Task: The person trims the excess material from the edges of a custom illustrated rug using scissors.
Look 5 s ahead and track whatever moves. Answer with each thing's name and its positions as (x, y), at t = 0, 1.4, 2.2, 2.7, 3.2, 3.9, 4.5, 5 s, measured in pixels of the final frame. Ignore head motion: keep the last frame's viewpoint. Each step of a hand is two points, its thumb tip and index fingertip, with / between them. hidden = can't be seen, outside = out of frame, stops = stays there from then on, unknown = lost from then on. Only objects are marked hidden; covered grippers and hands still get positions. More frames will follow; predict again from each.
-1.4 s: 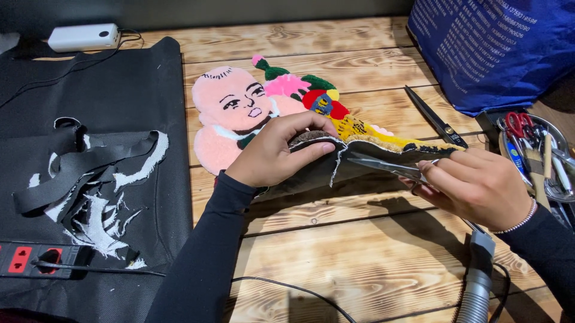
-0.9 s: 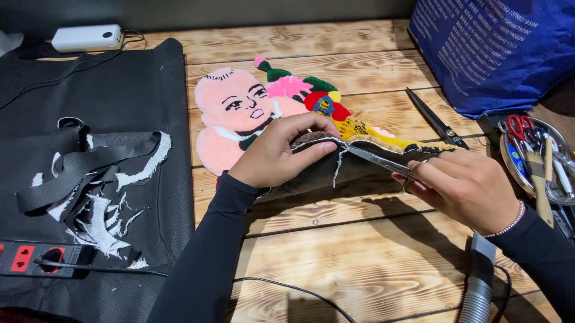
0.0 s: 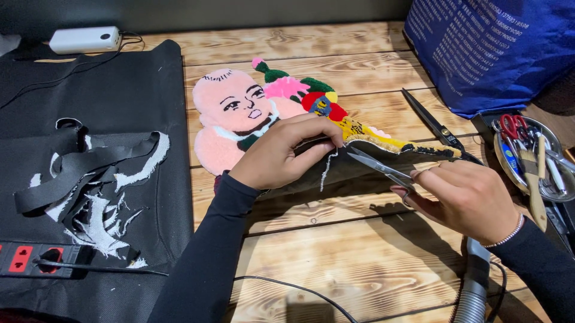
silver scissors: (390, 172) (380, 163) (380, 160) (381, 161) stops
left hand: (327, 149)/(336, 139) (332, 149)/(331, 137) (328, 150)/(327, 142) (327, 150)/(328, 142) (326, 150)/(327, 143) (334, 160)/(340, 147) stops
right hand: (402, 194)/(423, 184) (405, 183)/(410, 170) (409, 171)/(425, 182) (405, 176)/(419, 177) (406, 173)/(416, 175) (407, 175)/(418, 179) (409, 179)/(419, 178) (408, 178)/(413, 173)

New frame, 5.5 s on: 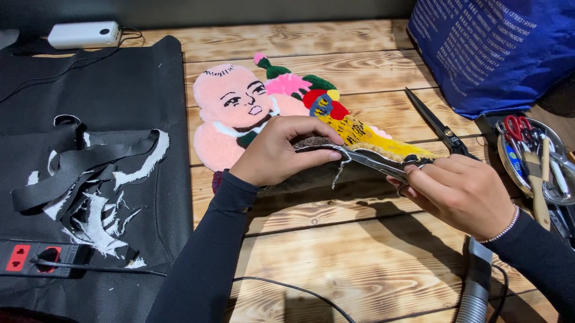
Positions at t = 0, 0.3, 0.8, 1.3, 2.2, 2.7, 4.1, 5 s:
silver scissors: (385, 168) (384, 167) (386, 166) (386, 166) (385, 165) (388, 166) (390, 157) (389, 159)
left hand: (336, 158)/(339, 144) (335, 157)/(338, 143) (335, 156)/(337, 143) (334, 157)/(339, 143) (334, 157)/(338, 144) (333, 157)/(337, 144) (325, 149)/(337, 126) (328, 149)/(334, 137)
right hand: (407, 188)/(411, 175) (407, 188)/(408, 173) (406, 184)/(413, 177) (404, 188)/(413, 180) (409, 190)/(414, 176) (410, 190)/(420, 175) (414, 180)/(419, 164) (415, 188)/(418, 166)

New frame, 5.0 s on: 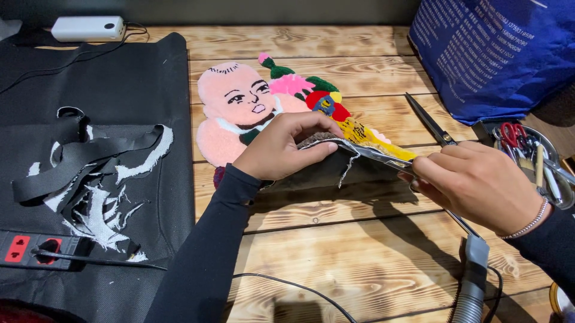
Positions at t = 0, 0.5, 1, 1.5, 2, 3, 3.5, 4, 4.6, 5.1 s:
right hand: (416, 191)/(420, 170) (416, 191)/(417, 169) (410, 194)/(421, 173) (421, 193)/(419, 171) (414, 193)/(423, 172) (425, 192)/(429, 172) (425, 196)/(435, 171) (418, 193)/(428, 171) (423, 195)/(430, 171) (420, 193)/(425, 168)

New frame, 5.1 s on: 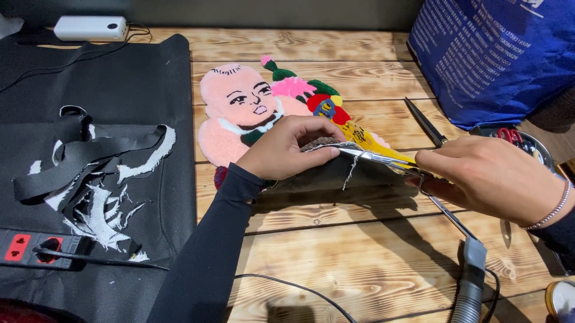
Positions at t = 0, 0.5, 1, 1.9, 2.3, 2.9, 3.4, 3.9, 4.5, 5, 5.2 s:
right hand: (417, 193)/(423, 169) (423, 186)/(429, 166) (424, 185)/(430, 164) (423, 189)/(427, 170) (421, 189)/(431, 170) (421, 199)/(434, 175) (429, 187)/(436, 167) (425, 195)/(441, 173) (435, 183)/(435, 167) (434, 185)/(440, 165) (431, 188)/(436, 164)

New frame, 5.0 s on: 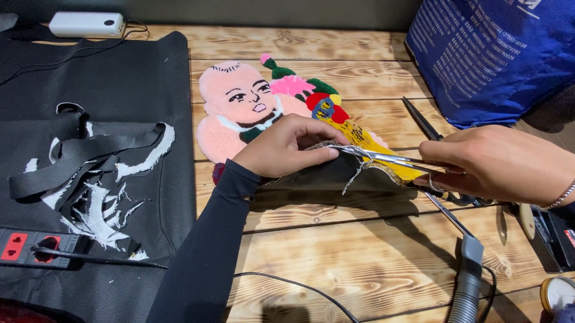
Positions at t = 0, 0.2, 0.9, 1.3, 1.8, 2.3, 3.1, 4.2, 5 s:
silver scissors: (395, 160) (394, 158) (397, 158) (397, 159) (396, 156) (400, 156) (399, 152) (403, 151) (407, 154)
left hand: (335, 155)/(346, 144) (335, 156)/(347, 144) (335, 158)/(348, 146) (335, 159)/(349, 146) (336, 159)/(349, 146) (337, 158)/(351, 145) (339, 159)/(354, 147) (343, 159)/(346, 146) (345, 162)/(335, 144)
right hand: (432, 185)/(438, 165) (430, 187)/(435, 164) (433, 183)/(429, 161) (436, 184)/(435, 164) (436, 183)/(429, 159) (438, 183)/(437, 159) (438, 178)/(434, 157) (445, 180)/(443, 155) (453, 183)/(440, 153)

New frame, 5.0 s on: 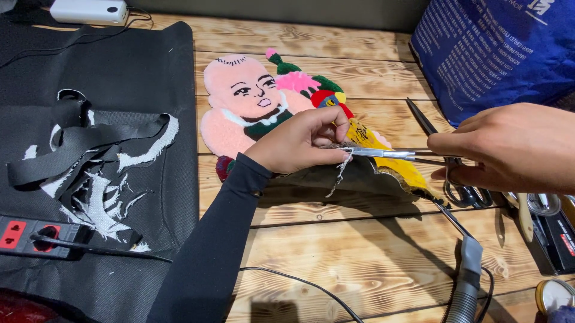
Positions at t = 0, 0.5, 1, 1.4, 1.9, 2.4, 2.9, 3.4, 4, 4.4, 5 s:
colorful tufted baby rug: (298, 102) (298, 103) (298, 103) (301, 102) (308, 106) (312, 106) (310, 107) (306, 106) stops
silver scissors: (406, 154) (406, 153) (407, 154) (436, 137) (373, 113) (427, 109) (424, 147) stops
left hand: (346, 160)/(337, 142) (348, 163)/(334, 145) (350, 165)/(339, 146) (351, 154)/(357, 124) (349, 150)/(337, 127) (349, 157)/(370, 121) (346, 161)/(368, 127) (343, 161)/(365, 128) stops
right hand: (452, 184)/(439, 154) (447, 174)/(436, 155) (460, 177)/(438, 151) (469, 173)/(486, 148) (374, 150)/(376, 134) (439, 149)/(453, 133) (471, 175)/(464, 151) (470, 172)/(464, 148) (465, 177)/(475, 159) (467, 173)/(469, 153) (474, 175)/(468, 152)

